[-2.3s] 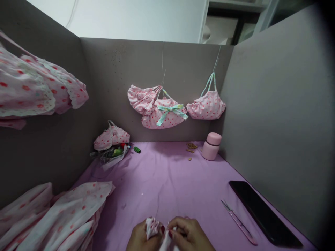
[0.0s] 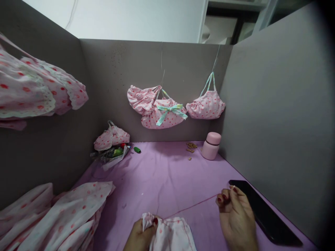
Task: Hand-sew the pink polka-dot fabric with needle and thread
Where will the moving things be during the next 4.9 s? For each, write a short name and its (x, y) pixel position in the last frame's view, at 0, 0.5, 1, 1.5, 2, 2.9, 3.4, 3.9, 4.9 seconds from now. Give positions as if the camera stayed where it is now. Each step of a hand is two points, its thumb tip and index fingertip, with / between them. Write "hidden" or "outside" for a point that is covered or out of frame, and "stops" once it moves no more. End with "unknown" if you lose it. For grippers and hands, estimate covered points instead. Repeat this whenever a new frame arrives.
pink polka-dot fabric piece with red stitching: (170, 234) (164, 234) (164, 234) (162, 234) stops
sewing needle with red thread: (229, 188) (170, 218) (172, 221) (170, 222) (168, 224) stops
left hand: (161, 223)/(161, 229) (164, 225)/(163, 228) (164, 222)/(161, 230) (163, 222)/(161, 228) (163, 223)/(161, 229) (165, 227)/(165, 231) (164, 227)/(160, 235) (166, 228)/(160, 234) (169, 228)/(165, 236)
right hand: (229, 187)/(232, 189) (169, 224)/(170, 219) (175, 220)/(173, 230) (174, 223)/(172, 232) (171, 227)/(163, 232) (166, 229)/(163, 237) (166, 229)/(166, 238) (166, 229)/(168, 236) (168, 226)/(166, 228)

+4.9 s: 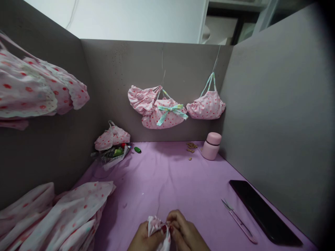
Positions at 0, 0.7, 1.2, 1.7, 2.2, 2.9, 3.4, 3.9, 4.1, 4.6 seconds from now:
pink polka-dot fabric piece with red stitching: (161, 233) (167, 233) (171, 233) (170, 233) (170, 234) (162, 237) (162, 233) (162, 234) (163, 234) (163, 236)
sewing needle with red thread: (167, 224) (199, 195) (230, 186) (235, 186) (182, 215) (160, 222) (162, 220) (162, 220) (163, 219) (164, 225)
right hand: (169, 226)/(167, 227) (199, 195)/(199, 202) (230, 186)/(233, 188) (232, 185)/(236, 186) (186, 218)/(185, 222) (165, 222)/(161, 229) (166, 222)/(158, 223) (166, 223)/(159, 226) (167, 227)/(161, 219) (168, 229)/(164, 233)

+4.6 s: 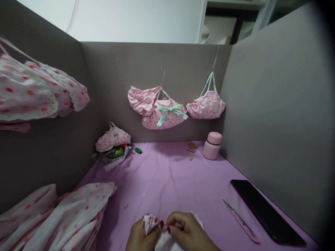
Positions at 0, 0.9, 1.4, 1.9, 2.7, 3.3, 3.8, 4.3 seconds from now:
pink polka-dot fabric piece with red stitching: (164, 237) (164, 237) (165, 236) (166, 236) (173, 233) (178, 231) (173, 233) (168, 233)
sewing needle with red thread: (165, 225) (167, 225) (168, 225) (169, 217) (193, 196) (231, 185) (185, 202) (175, 211)
left hand: (162, 221)/(156, 232) (166, 224)/(160, 231) (167, 224)/(162, 232) (168, 223)/(163, 233) unknown
right hand: (169, 230)/(165, 234) (169, 232)/(165, 236) (168, 231)/(166, 234) (169, 220)/(167, 224) (193, 195)/(191, 203) (228, 185)/(231, 189) (181, 203)/(184, 196) (176, 210)/(175, 219)

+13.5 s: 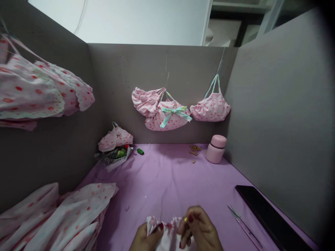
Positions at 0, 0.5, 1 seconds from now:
pink polka-dot fabric piece with red stitching: hidden (177, 234) (164, 235)
sewing needle with red thread: (188, 216) (228, 195) (172, 224)
right hand: (189, 213)/(183, 221) (227, 195)/(229, 198) (170, 227)/(174, 234)

